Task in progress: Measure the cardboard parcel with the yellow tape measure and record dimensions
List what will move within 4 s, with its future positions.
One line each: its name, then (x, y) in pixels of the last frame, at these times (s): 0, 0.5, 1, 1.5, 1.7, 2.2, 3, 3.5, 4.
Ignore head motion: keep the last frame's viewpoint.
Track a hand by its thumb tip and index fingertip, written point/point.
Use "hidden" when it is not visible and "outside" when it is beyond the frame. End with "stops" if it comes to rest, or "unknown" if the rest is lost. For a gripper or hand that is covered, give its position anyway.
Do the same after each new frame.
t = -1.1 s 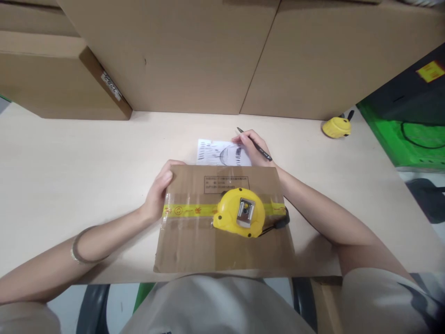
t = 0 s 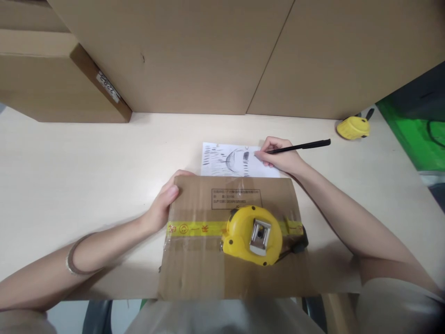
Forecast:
small cardboard parcel with yellow tape: (234, 238) (234, 237) (235, 236) (235, 236) (235, 236) (236, 236) (237, 229) (237, 221) (238, 223)
yellow tape measure: (254, 236) (254, 236) (254, 236) (254, 236) (254, 236) (254, 236) (254, 236) (229, 201) (192, 207)
black pen: (294, 148) (295, 147) (295, 149) (296, 149) (295, 149) (299, 149) (251, 152) stops
left hand: (177, 183)/(193, 182) (178, 182)/(194, 182) (178, 182)/(192, 182) (176, 184)/(193, 180) (176, 184)/(192, 183) (175, 184)/(192, 182) (171, 192)/(190, 182) (168, 177)/(195, 180) (175, 182)/(195, 178)
right hand: (249, 156)/(264, 155) (250, 156)/(265, 155) (250, 157)/(266, 155) (251, 158)/(266, 155) (250, 159)/(266, 156) (253, 159)/(266, 157) (274, 156)/(269, 155) (213, 220)/(216, 174) (194, 218)/(165, 204)

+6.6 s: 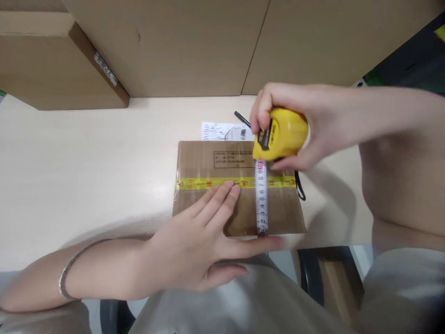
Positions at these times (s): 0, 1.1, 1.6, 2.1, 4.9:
small cardboard parcel with yellow tape: (238, 188) (237, 186) (229, 189) (258, 175) (235, 216)
yellow tape measure: (281, 135) (343, 193) (363, 179) (352, 56) (245, 223)
left hand: (248, 269)/(272, 224) (231, 238)/(238, 187) (163, 151)/(191, 140) (199, 222)/(182, 150) (177, 171)/(193, 165)
right hand: (274, 169)/(262, 132) (314, 224)/(292, 173) (366, 168)/(307, 160) (267, 105)/(284, 86) (239, 203)/(246, 175)

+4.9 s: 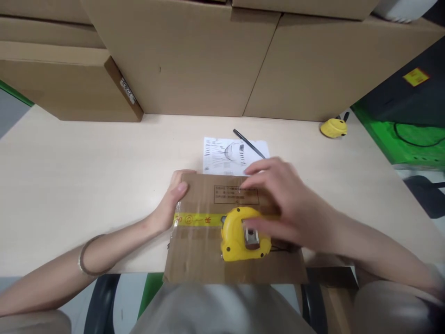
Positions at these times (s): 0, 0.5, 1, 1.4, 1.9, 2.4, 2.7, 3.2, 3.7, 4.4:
black pen: (250, 145) (247, 140) (284, 141) (283, 136) (282, 138) (281, 138) (279, 141) (282, 136) (278, 139) (251, 134)
left hand: (183, 181)/(197, 176) (183, 184)/(199, 178) (183, 187)/(203, 181) stops
right hand: (240, 214)/(247, 189) (249, 147)/(258, 153) (244, 148)/(256, 147) (248, 149)/(259, 149) (249, 151)/(259, 151) (248, 151)/(259, 152) (247, 154)/(255, 154) (248, 154)/(259, 154) (244, 154)/(256, 155) (244, 150)/(265, 157)

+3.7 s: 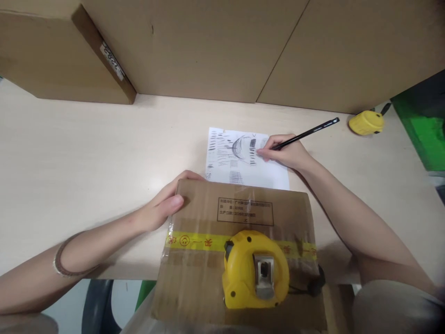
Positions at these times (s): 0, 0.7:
black pen: (301, 136) (266, 128)
right hand: (255, 152)/(269, 154) (256, 146)/(280, 156)

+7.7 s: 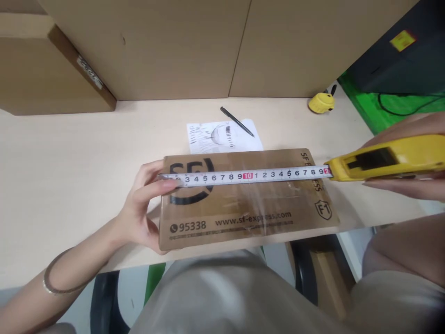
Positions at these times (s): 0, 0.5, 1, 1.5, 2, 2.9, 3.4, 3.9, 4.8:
small cardboard parcel with yellow tape: (247, 197) (250, 196) (234, 201) (235, 198) (230, 204) stops
yellow tape measure: hidden hidden (279, 156) (241, 207) stops
black pen: (237, 122) (237, 122) (237, 122) (237, 122) (258, 93) (272, 128) (273, 128) (275, 128) (273, 131)
left hand: (180, 253)/(171, 186) (179, 259)/(151, 165) (164, 173)/(185, 163) (181, 171)/(184, 158) (188, 169)/(190, 159) (185, 168)/(189, 160) (180, 169)/(190, 160) stops

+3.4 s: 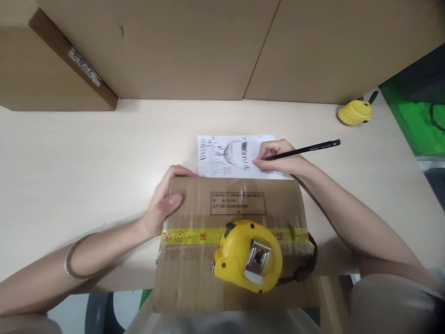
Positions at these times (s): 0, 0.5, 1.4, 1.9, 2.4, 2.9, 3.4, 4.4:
yellow tape measure: (250, 256) (250, 256) (250, 256) (250, 256) (250, 256) (250, 256) (250, 256) (189, 234)
black pen: (298, 151) (300, 150) (296, 151) (300, 152) (299, 151) (260, 143) (256, 152) (256, 152)
left hand: (180, 197)/(193, 180) (180, 196)/(193, 180) (179, 195)/(193, 180) (180, 197)/(193, 180) (180, 197)/(193, 180) (178, 199)/(193, 181) (157, 227)/(196, 203) (158, 214)/(189, 193)
right hand: (249, 167)/(263, 162) (250, 165)/(263, 161) (249, 167)/(262, 163) (249, 168)/(263, 163) (250, 169)/(263, 164) (256, 155)/(281, 161) (268, 286)/(250, 201) (175, 251)/(150, 223)

